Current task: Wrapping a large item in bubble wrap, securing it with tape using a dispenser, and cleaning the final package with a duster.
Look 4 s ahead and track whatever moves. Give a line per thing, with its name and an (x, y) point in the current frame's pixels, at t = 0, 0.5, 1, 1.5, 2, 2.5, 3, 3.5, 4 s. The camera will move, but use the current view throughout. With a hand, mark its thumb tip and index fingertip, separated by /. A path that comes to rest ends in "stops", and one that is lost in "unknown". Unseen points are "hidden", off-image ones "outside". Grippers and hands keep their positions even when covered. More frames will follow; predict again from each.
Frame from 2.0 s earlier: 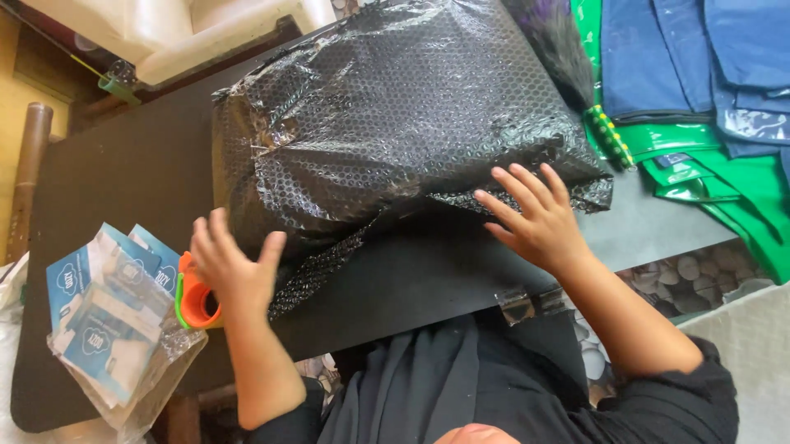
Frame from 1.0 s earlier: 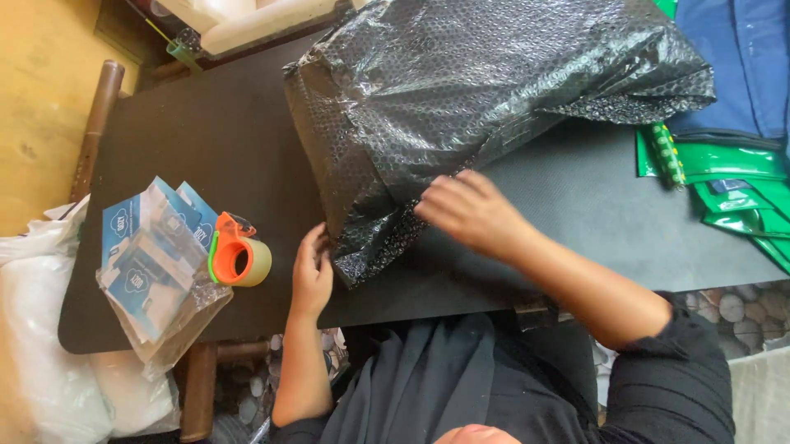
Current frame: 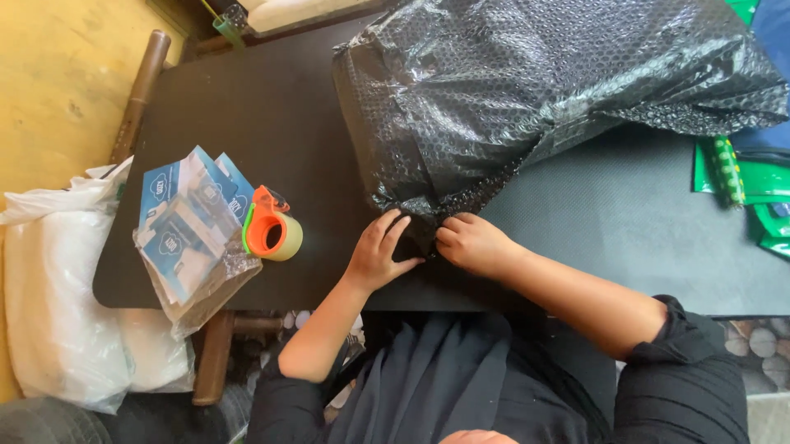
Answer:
large black bubble-wrapped package: (531, 80) (523, 78) (520, 72) (524, 70) (522, 79) (509, 89) (480, 103) (472, 102) (464, 103)
left hand: (421, 256)/(408, 218) (405, 216)/(409, 204) (408, 214)/(395, 202) (395, 195)/(389, 193) (394, 195)/(388, 193) (387, 196)/(389, 197) (393, 197)/(390, 194) stops
right hand: (444, 243)/(450, 247) (408, 214)/(407, 214) (399, 189)/(404, 186) (407, 194)/(397, 164) (486, 190)/(491, 162) (660, 333)/(709, 328) (631, 346)/(626, 337) (614, 339)/(618, 338) (624, 330)/(632, 343)

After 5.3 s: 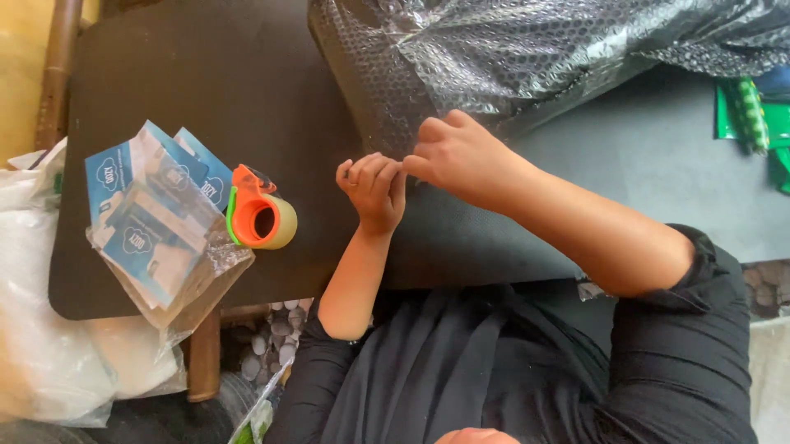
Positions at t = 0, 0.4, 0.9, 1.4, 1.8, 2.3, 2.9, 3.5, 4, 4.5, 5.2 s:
large black bubble-wrapped package: (512, 37) (514, 25) (522, 20) (521, 20) (526, 25) (524, 26) (553, 22) (525, 28) (502, 72) (515, 56) (536, 42)
small piece of clear tape: (409, 178) (410, 171) (413, 160) (414, 145) (423, 142) (424, 143) (485, 100) stops
left hand: (403, 164)/(400, 163) (406, 164)/(401, 159) (421, 173)/(401, 164) (420, 170)/(402, 163) (422, 169)/(403, 163) (421, 181)/(398, 167) (414, 170)/(398, 149) (331, 146)/(327, 123) (511, 232)/(522, 196) (581, 203)/(589, 202) (608, 241)/(596, 244)
right hand: (424, 173)/(431, 172) (409, 137)/(417, 151) (410, 126)/(418, 141) (430, 159)/(401, 122) (434, 159)/(426, 147) (439, 161)/(429, 134) (679, 97)/(711, 61) (691, 83)/(733, 59) (697, 200)/(681, 191) (657, 224)/(641, 217) (627, 241)/(615, 208)

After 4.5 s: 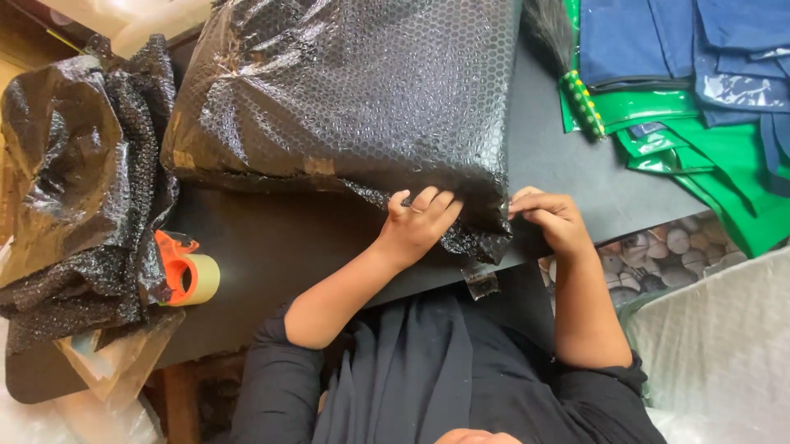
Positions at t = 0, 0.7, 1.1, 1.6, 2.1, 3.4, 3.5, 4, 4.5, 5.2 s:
large black bubble-wrapped package: (358, 92) (356, 82) (356, 72) (366, 66) (384, 60) (377, 74) (376, 72) (358, 79) (350, 84) (342, 85)
small piece of clear tape: (481, 282) (481, 282) (481, 282) (481, 282) (481, 282) (481, 282) (481, 282) (481, 272) (430, 292) (464, 203)
left hand: (448, 208)/(456, 206) (463, 240)/(457, 244) (477, 188)/(462, 200) (466, 189)/(466, 192) (485, 193)/(480, 189) (494, 228)/(486, 188) (499, 230)/(491, 185) (497, 246)/(492, 188) (475, 218)/(489, 188) (503, 262)/(502, 220)
right hand: (525, 214)/(510, 211) (491, 235)/(469, 208) (455, 236)/(460, 202) (470, 209)/(479, 192) (482, 196)/(484, 194) (518, 280)/(517, 273) (508, 283)/(508, 273) (486, 274)/(494, 268) (434, 310)/(437, 311) (482, 204)/(476, 210)

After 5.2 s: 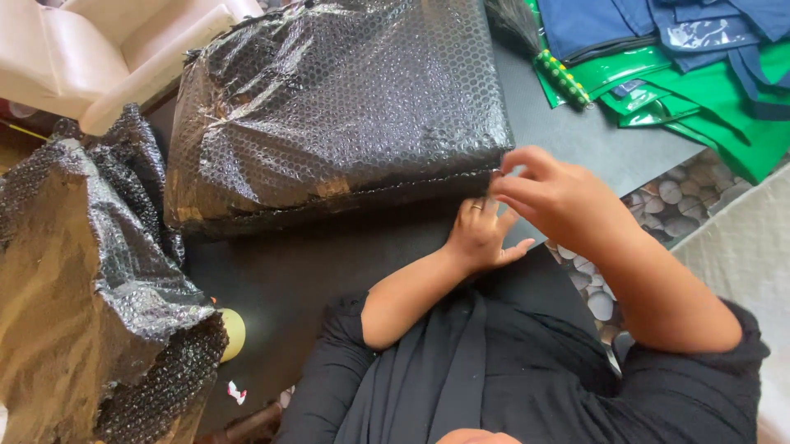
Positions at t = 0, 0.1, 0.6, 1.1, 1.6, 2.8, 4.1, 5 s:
large black bubble-wrapped package: (339, 109) (341, 105) (344, 106) (346, 104) (349, 103) (350, 104) (374, 110) (369, 106)
feather duster with green-yellow handle: (518, 25) (518, 25) (518, 25) (518, 25) (518, 25) (519, 21) outside (311, 133)
small piece of clear tape: (490, 192) (476, 182) (475, 179) (474, 177) (465, 167) hidden hidden hidden
left hand: (535, 244)/(523, 203) (536, 241)/(519, 207) (532, 233)/(513, 208) (532, 231)/(514, 205) (532, 233)/(517, 198) (511, 214)/(503, 176) (252, 274)/(224, 267) (328, 255)/(292, 237)
right hand: (508, 190)/(504, 197) (493, 178)/(496, 192) (469, 163)/(482, 187) (478, 192)/(472, 200) (467, 178)/(465, 174) (553, 99)/(569, 73) (582, 78)/(604, 58) (441, 79)/(430, 66)

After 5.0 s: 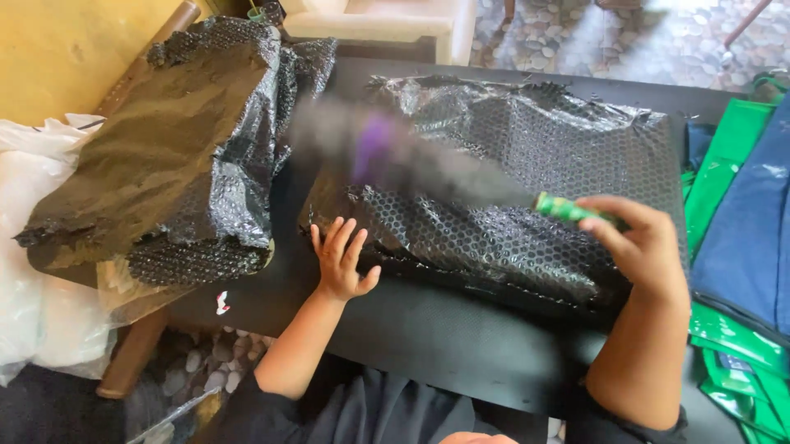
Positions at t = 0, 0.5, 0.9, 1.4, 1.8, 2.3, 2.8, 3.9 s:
feather duster with green-yellow handle: (444, 170) (484, 134) (490, 139) (522, 217) (579, 150) (642, 125) (584, 165) (665, 241)
left hand: (377, 266)/(365, 231) (345, 252)/(325, 223) (319, 235)/(298, 208) (314, 233)/(296, 206) (315, 231)/(297, 206) (300, 228)/(297, 201) stops
right hand: (582, 224)/(582, 206) (596, 207)/(600, 195) (590, 203)/(593, 194) (681, 255)/(674, 247) (703, 232)/(702, 223) (729, 206)/(740, 218) (719, 217)/(723, 230) outside

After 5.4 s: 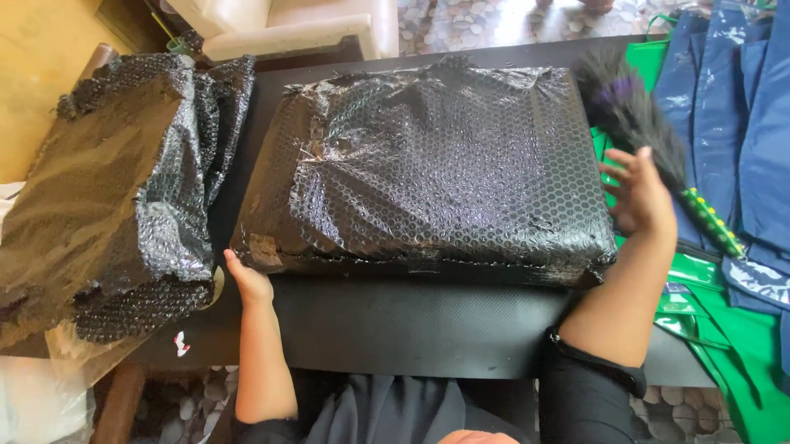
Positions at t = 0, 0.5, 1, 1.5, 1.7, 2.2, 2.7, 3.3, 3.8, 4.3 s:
large black bubble-wrapped package: (430, 170) (429, 194) (421, 93) (422, 107) (426, 136) (427, 157) (428, 160) (419, 157) (407, 149) (408, 146)
feather duster with green-yellow handle: (648, 138) (648, 138) (648, 138) (648, 138) (648, 138) (648, 138) (677, 70) (391, 105) (358, 145) (358, 188)
left hand: (225, 253)/(238, 229) (150, 299)/(165, 240) (200, 174)/(172, 153) (234, 183)/(246, 165) (258, 187)/(259, 179) (228, 187)/(257, 183) (229, 192)/(253, 183) (238, 183)/(256, 185) (243, 189)/(260, 187) (229, 218)/(245, 215)
right hand: (649, 148)/(610, 153) (652, 163)/(613, 163) (601, 194)/(607, 189) (578, 162)/(571, 167) (576, 165)/(570, 178) (690, 210)/(739, 195) (680, 163)/(697, 153) (498, 147)/(500, 128) (485, 152)/(482, 136) (486, 158)/(479, 148)

